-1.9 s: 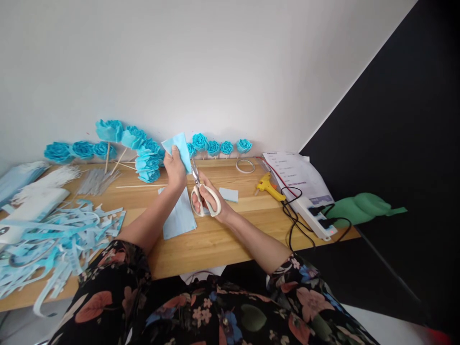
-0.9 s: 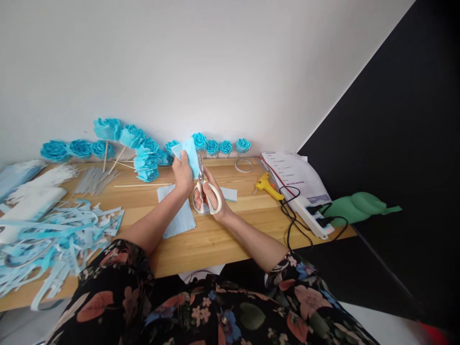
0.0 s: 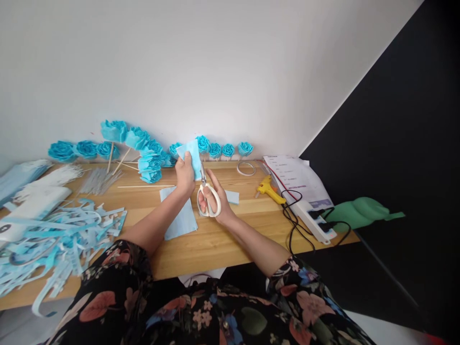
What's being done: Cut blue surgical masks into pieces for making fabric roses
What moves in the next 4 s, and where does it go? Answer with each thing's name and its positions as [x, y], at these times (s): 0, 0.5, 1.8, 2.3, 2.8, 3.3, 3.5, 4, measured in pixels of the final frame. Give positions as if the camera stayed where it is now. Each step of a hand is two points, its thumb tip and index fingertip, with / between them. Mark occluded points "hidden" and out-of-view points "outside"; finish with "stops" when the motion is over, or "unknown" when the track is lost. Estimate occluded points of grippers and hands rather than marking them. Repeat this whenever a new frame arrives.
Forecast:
left hand: [188, 148]/[190, 157] [191, 147]/[189, 148] [197, 152]/[195, 156] [199, 154]/[196, 159] [200, 152]/[197, 158] [198, 152]/[196, 157] [197, 150]/[196, 155] [191, 149]/[190, 151]
right hand: [200, 185]/[208, 168] [206, 184]/[205, 168] [208, 182]/[207, 165] stops

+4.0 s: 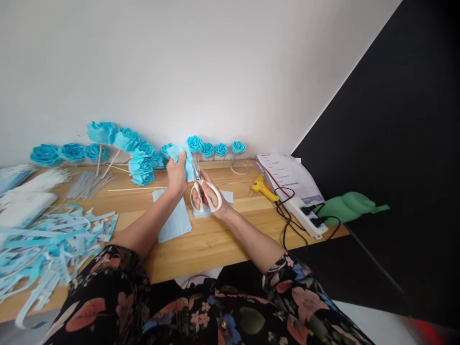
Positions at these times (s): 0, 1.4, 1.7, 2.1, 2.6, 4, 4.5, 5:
white-handled scissors: [201, 186] [210, 182] [209, 183] [209, 183] [207, 183] [210, 181] stops
blue mask piece: [183, 159] [193, 163] [194, 164] [193, 163] [192, 163] [196, 166] [199, 167] hidden
left hand: [183, 149]/[183, 152] [198, 156]/[195, 163] [199, 157]/[195, 161] [197, 158]/[195, 161] [197, 157]/[194, 162] [201, 160]/[197, 168] [206, 162]/[203, 172] unknown
right hand: [202, 181]/[194, 168] [209, 176]/[203, 164] [208, 176]/[205, 163] [207, 176]/[205, 163] [208, 176]/[202, 164] [210, 174]/[202, 166] [214, 173]/[204, 165] [212, 174]/[206, 163]

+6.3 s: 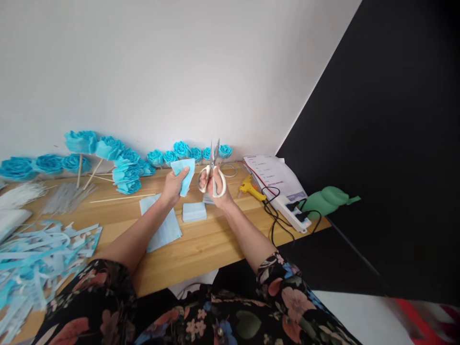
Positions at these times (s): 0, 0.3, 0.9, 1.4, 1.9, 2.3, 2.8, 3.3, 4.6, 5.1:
white-handled scissors: [213, 172] [218, 186] [228, 191] stops
blue mask piece: [184, 173] [183, 171] [194, 184] [196, 172] [185, 189] [185, 189] [185, 190] [204, 176] [186, 194] [190, 195]
blue mask piece: hidden hidden hidden hidden hidden hidden hidden [152, 174] [166, 189] [166, 189]
left hand: [191, 167]/[185, 173] [190, 165]/[184, 171] [204, 176]/[197, 178] [188, 170]/[183, 175] [172, 183]/[172, 190] [172, 183]/[173, 191] [172, 183]/[173, 191] [139, 170]/[144, 179] [188, 197]/[188, 200] [184, 192]/[184, 198]
right hand: [212, 164]/[204, 164] [214, 187]/[217, 177] [196, 168]/[195, 165] [213, 162]/[211, 167] [199, 181]/[200, 185] [199, 182]/[201, 187] [201, 180]/[205, 189] [211, 172]/[213, 177] [193, 190]/[190, 192] [191, 190]/[190, 185]

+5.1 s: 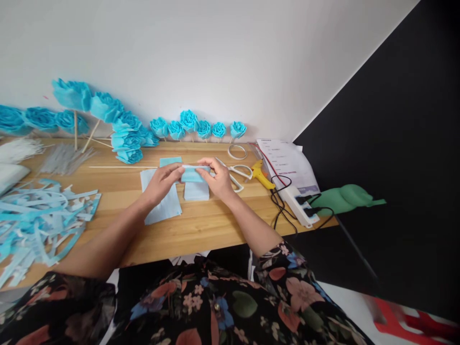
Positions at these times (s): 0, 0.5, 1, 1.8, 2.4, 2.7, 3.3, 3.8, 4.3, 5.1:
blue mask piece: [194, 173] [193, 174] [193, 173] [191, 172] [191, 169] [186, 162] [197, 181] [197, 189] [196, 189] [195, 173]
left hand: [188, 169]/[188, 176] [190, 169]/[185, 172] [189, 170]/[185, 171] [186, 170]/[188, 162] [187, 171]/[186, 169] [182, 166]/[180, 163] [193, 186]/[190, 182] [197, 188]/[194, 185] [198, 188]/[194, 186] [192, 176]/[187, 172]
right hand: [196, 168]/[196, 163] [193, 171]/[195, 151] [196, 167]/[198, 171] [195, 168]/[197, 171] [192, 174]/[190, 150] [200, 164]/[195, 142] [193, 187]/[204, 160] [201, 181]/[204, 183] [200, 183]/[203, 182] [195, 182]/[199, 172]

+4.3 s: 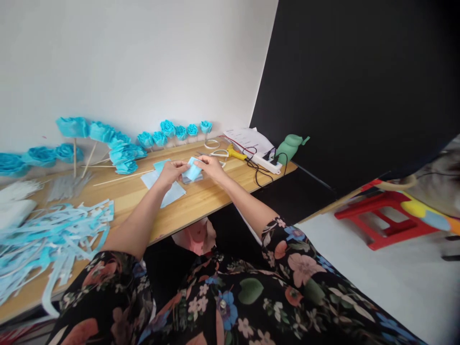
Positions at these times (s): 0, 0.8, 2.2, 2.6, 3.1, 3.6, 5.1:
blue mask piece: [193, 170] [188, 157] [185, 158] [185, 159] [196, 165] [194, 168] [171, 154]
left hand: [194, 166]/[190, 169] [187, 155]/[183, 158] [189, 157]/[186, 157] [187, 158]/[184, 163] [194, 163]/[190, 168] [192, 162]/[189, 164] [173, 152]/[170, 154]
right hand: [194, 162]/[196, 165] [191, 163]/[190, 158] [188, 156]/[191, 160] [192, 157]/[190, 147] [194, 154]/[194, 158] [188, 159]/[188, 161] [214, 158]/[211, 154]

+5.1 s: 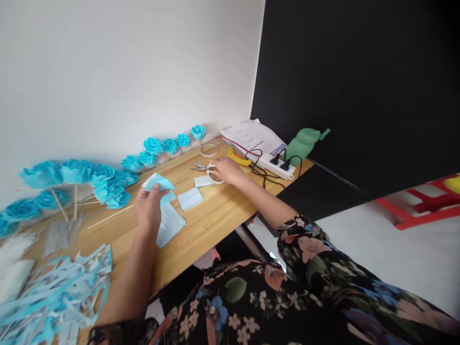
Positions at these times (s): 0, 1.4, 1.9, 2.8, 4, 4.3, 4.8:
white-handled scissors: [211, 171] [180, 183] [181, 180] [185, 175] [182, 177] [181, 179] [181, 181]
blue mask piece: [159, 186] [141, 169] [158, 171] [158, 165] [153, 164] [150, 165] [149, 166]
left hand: [160, 184]/[157, 185] [141, 169]/[138, 161] [160, 168]/[157, 170] [160, 163]/[157, 160] [157, 162]/[152, 166] stops
right hand: [211, 172]/[207, 168] [185, 177]/[173, 188] [182, 175]/[171, 185] [180, 169]/[173, 179] [181, 178]/[173, 181] [181, 178]/[172, 183] [182, 180]/[173, 186]

